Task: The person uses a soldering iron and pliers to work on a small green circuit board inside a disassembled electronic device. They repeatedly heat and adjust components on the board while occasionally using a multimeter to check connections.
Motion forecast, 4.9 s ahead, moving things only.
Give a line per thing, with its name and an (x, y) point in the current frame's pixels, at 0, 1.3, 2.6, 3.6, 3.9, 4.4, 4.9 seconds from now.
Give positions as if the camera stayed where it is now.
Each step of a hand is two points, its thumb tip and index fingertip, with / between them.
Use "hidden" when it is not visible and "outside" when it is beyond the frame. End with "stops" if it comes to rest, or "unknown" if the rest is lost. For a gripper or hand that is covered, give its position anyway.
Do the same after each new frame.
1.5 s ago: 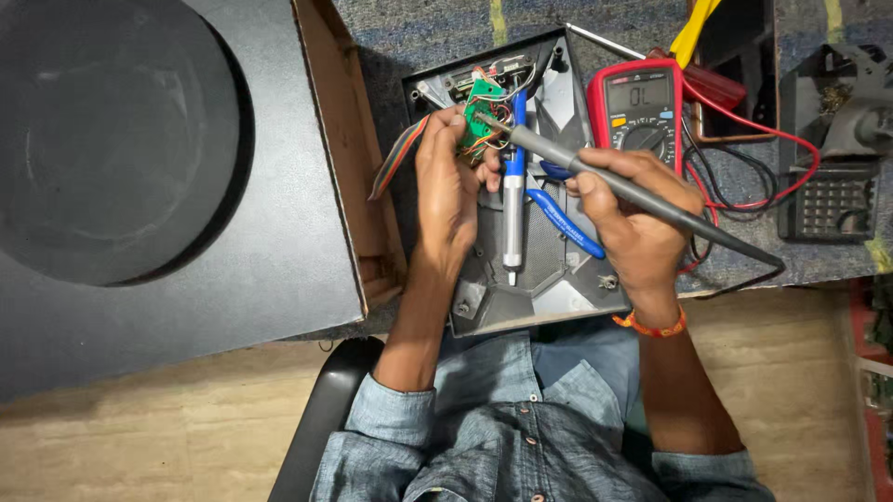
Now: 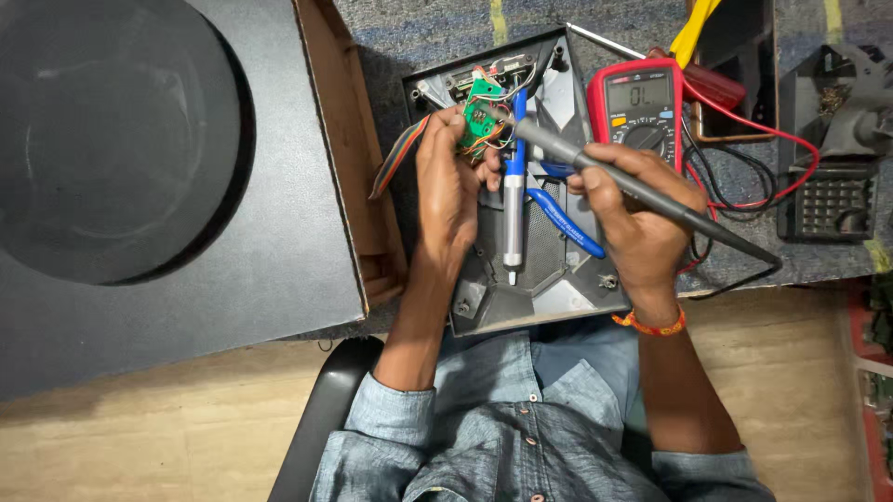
grey soldering iron: (622, 181) outside outside stops
small green circuit board: (480, 113) (484, 105) (492, 137) (498, 130) (478, 100) stops
small metal potentiometer: hidden hidden hidden (535, 104) (517, 94) hidden hidden
left hand: (457, 121)/(472, 118) (459, 111)/(474, 109) (495, 153)/(471, 102) (499, 152)/(482, 112) (454, 117)/(469, 109) (443, 103)/(478, 110) (449, 102)/(482, 110)
right hand: (592, 168)/(593, 150) outside (508, 122)/(496, 86) (550, 104)/(541, 86) (537, 102)/(522, 84) (501, 98)/(490, 88) (504, 100)/(492, 93)

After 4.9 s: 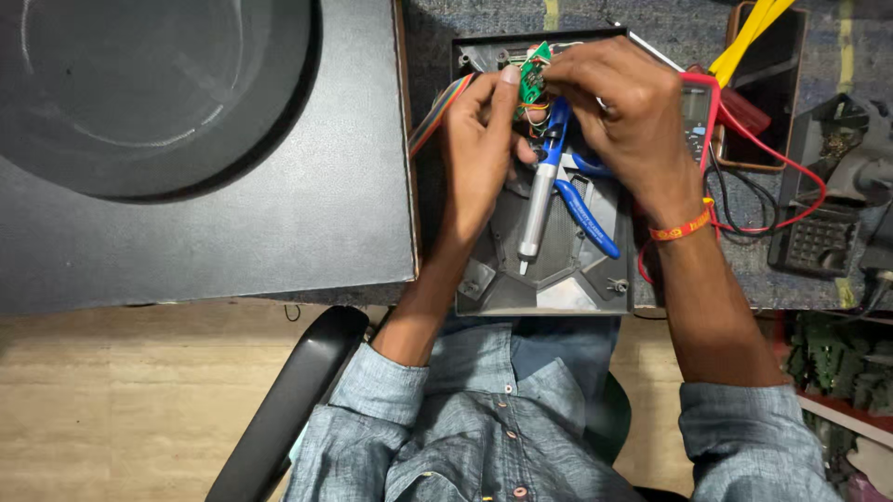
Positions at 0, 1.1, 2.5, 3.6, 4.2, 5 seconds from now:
right hand: (566, 86)/(560, 75) (569, 91)/(558, 79) (577, 101)/(561, 92) (566, 83)/(563, 72) stops

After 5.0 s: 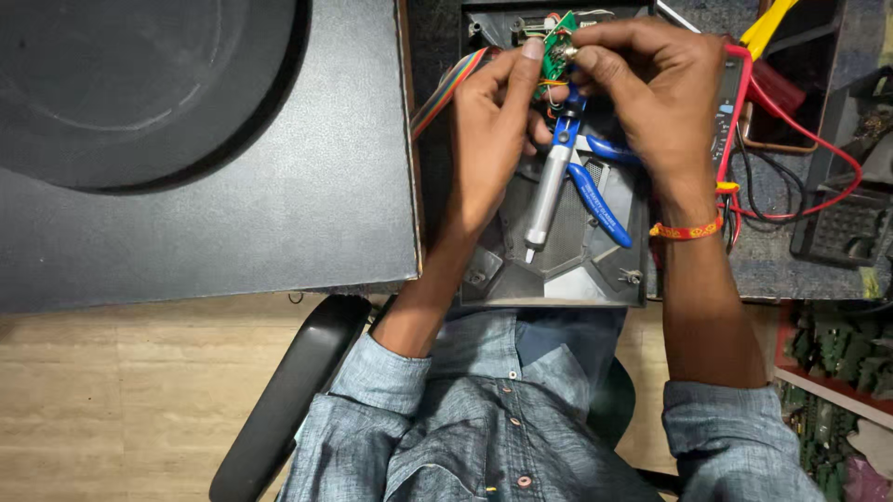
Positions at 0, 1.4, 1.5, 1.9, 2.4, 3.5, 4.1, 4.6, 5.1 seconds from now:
small metal potentiometer: (567, 53) (561, 58) (560, 57) (597, 96) (644, 147) (555, 262) stops
left hand: (531, 52)/(560, 57) (530, 55)/(557, 84) (530, 54)/(557, 79) (541, 49)/(563, 66) (533, 48)/(543, 47) (542, 70)/(538, 53) (543, 73)/(534, 60) (548, 75)/(538, 62) (543, 78)/(535, 75)
right hand: (587, 51)/(578, 35) (584, 58)/(575, 44) (586, 57)/(579, 43) (594, 67)/(597, 49) (662, 153)/(667, 142) (578, 379)/(578, 371) outside/(555, 485) outside outside

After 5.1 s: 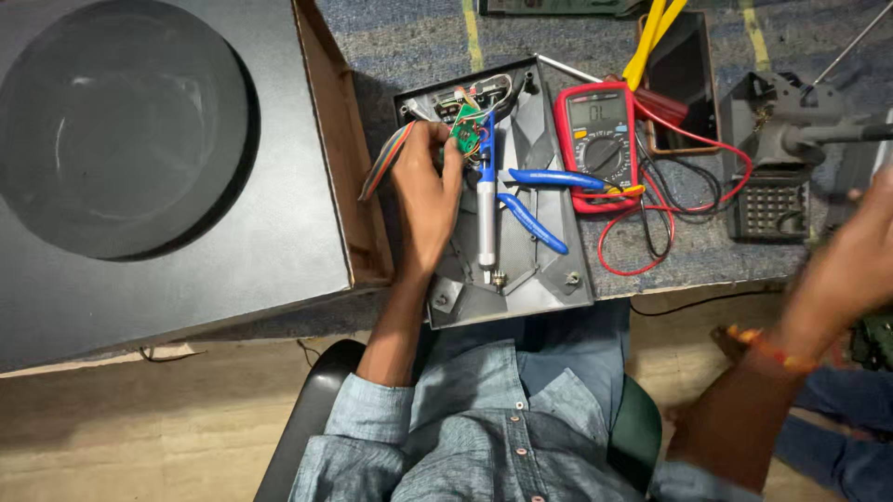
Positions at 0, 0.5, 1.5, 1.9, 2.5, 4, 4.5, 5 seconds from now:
grey soldering iron: (854, 134) (753, 162) (550, 218) stops
small green circuit board: (469, 127) (462, 130) (457, 135) (456, 139) (458, 143) stops

